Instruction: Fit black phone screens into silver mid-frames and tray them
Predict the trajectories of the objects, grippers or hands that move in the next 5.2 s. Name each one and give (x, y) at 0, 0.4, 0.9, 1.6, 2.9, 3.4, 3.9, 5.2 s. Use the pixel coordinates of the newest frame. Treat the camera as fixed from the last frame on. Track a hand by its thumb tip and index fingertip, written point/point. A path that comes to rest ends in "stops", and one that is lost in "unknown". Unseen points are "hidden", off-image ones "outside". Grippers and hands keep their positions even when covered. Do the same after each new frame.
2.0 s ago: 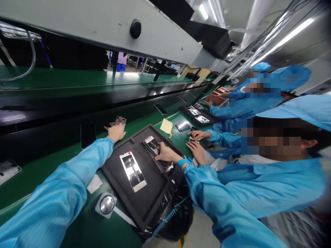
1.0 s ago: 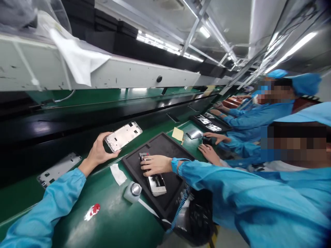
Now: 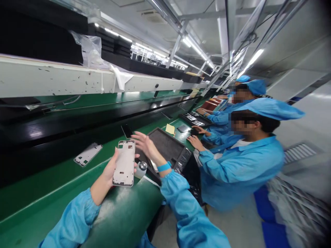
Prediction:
silver phone mid-frame: (124, 163) (112, 152) (126, 180) (117, 185) (92, 195) (88, 202) (79, 172) (90, 176)
black phone screen: hidden (155, 156) (142, 157) (123, 156) (124, 162) (149, 172) (115, 180) (106, 173)
left hand: (117, 145)/(136, 154) (111, 140)/(121, 145) (122, 173)/(141, 167) (128, 200)/(123, 166) (60, 186)/(116, 168) (56, 182)/(115, 181) (52, 163)/(70, 142) (92, 172)/(80, 150)
right hand: (142, 134)/(136, 135) (153, 156)/(161, 157) (146, 156)/(144, 159) (137, 157)/(134, 149) (125, 179)/(111, 179) (154, 187)/(127, 178) (119, 211)/(114, 175) (103, 204)/(104, 165)

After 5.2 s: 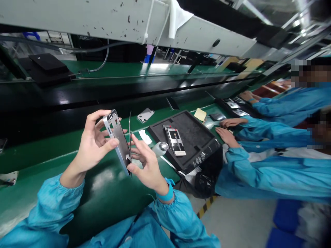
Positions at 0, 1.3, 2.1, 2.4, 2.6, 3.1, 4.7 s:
silver phone mid-frame: (117, 143) (125, 165) (131, 171) (115, 147) (116, 147) (114, 144) hidden
black phone screen: (130, 143) (123, 164) (128, 170) (112, 147) (114, 147) (112, 144) (151, 108)
silver phone mid-frame: (145, 115) (145, 115) (145, 115) (145, 115) (145, 115) (145, 115) (176, 104)
left hand: (120, 139)/(108, 115) (109, 133)/(133, 139) (132, 144)/(141, 144) (97, 114)/(111, 118) (92, 113)/(106, 114) (86, 114)/(103, 117) (176, 110)/(171, 103)
right hand: (127, 170)/(128, 135) (145, 141)/(123, 141) (145, 139)/(139, 159) (135, 157)/(128, 173) (132, 162)/(130, 180) (123, 165)/(120, 179) (176, 144)/(184, 144)

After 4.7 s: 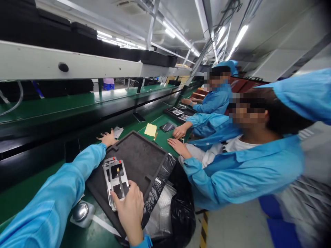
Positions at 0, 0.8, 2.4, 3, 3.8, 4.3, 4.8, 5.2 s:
silver phone mid-frame: (117, 132) outside hidden hidden hidden hidden hidden hidden
left hand: (119, 138)/(114, 131) outside unknown
right hand: (115, 190)/(125, 185) (123, 197)/(127, 195) outside unknown

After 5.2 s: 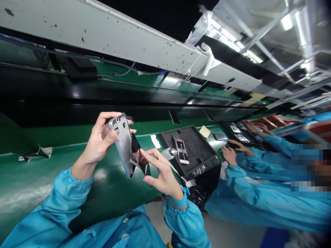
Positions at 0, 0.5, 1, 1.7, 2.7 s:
silver phone mid-frame: (123, 145) (130, 147) (125, 145) (132, 165) (123, 148)
black phone screen: (140, 156) (131, 147) (126, 142) (128, 163) (121, 147)
left hand: (116, 131)/(119, 117) (133, 136)/(129, 123) (125, 134)/(124, 119) (134, 131)/(147, 142) (113, 113)/(123, 119)
right hand: (141, 180)/(139, 150) (130, 163)/(135, 135) (121, 159)/(126, 133) (152, 136)/(134, 152) (137, 162)/(131, 181)

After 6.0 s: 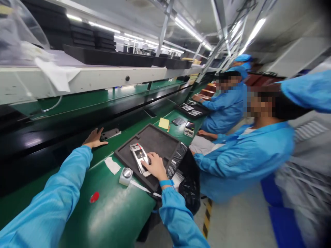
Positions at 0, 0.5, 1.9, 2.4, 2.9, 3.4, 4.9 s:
silver phone mid-frame: (111, 134) (107, 132) hidden hidden outside (103, 231) outside
black phone screen: (141, 159) (141, 159) (141, 159) (142, 164) (145, 165) (123, 200) (14, 238)
right hand: (142, 162)/(144, 157) (145, 158)/(146, 157) (145, 163)/(148, 161) (145, 163)/(153, 171) (147, 158)/(152, 167) (129, 197)/(131, 203) (88, 204)/(98, 206)

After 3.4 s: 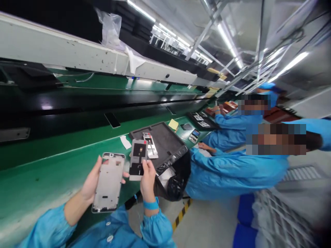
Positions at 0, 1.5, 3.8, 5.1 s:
silver phone mid-frame: (109, 183) (68, 190) (50, 195) (49, 178)
black phone screen: (138, 160) (75, 155) (105, 169) (106, 178)
left hand: (103, 154)/(124, 161) (64, 170)/(80, 161) (34, 166)/(67, 166) (26, 165)/(52, 141)
right hand: (144, 159)/(141, 165) (110, 157)/(114, 162) (128, 161)/(89, 180) (106, 208)/(102, 174)

